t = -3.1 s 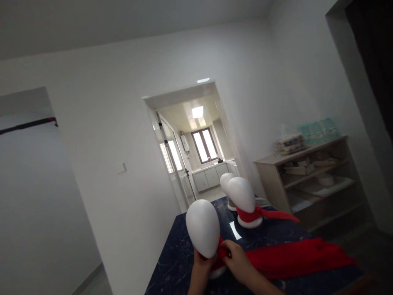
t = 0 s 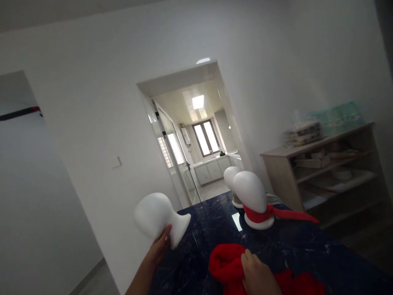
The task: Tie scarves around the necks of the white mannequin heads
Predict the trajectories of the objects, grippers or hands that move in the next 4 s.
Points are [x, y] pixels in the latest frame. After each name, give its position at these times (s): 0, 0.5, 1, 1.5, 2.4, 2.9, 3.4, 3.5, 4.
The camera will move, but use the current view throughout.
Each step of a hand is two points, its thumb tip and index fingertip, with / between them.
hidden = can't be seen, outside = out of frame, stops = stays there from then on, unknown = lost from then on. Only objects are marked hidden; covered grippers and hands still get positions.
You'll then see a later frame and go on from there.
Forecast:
white mannequin head: [160, 219] [168, 215] [174, 213] [170, 216] stops
red scarf: [236, 269] [235, 268] [235, 268] [232, 271] [237, 248] [238, 240] [233, 233] [235, 233] [249, 237]
right hand: [254, 275]/[242, 265] [254, 280]/[243, 270] [255, 281]/[244, 269] [248, 274]/[237, 267] [251, 250]/[240, 238] [267, 239]/[261, 236] [275, 230]/[268, 225] [277, 230]/[274, 227] [278, 200]/[272, 202]

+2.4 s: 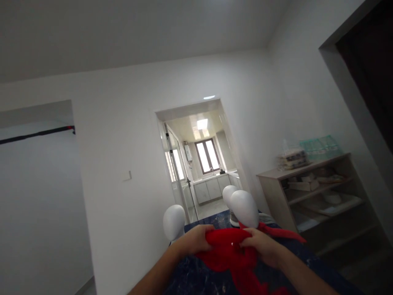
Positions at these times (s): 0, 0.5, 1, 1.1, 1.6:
red scarf: [230, 252] [231, 247] [228, 241] [230, 241] [241, 247]
left hand: [211, 249]/[214, 240] [199, 243]/[205, 243] [199, 240]/[202, 235] [201, 239]/[204, 233] [199, 255]/[202, 254]
right hand: [241, 252]/[233, 244] [254, 245]/[249, 243] [258, 235]/[254, 232] [262, 237]/[260, 235] [264, 214]/[261, 216]

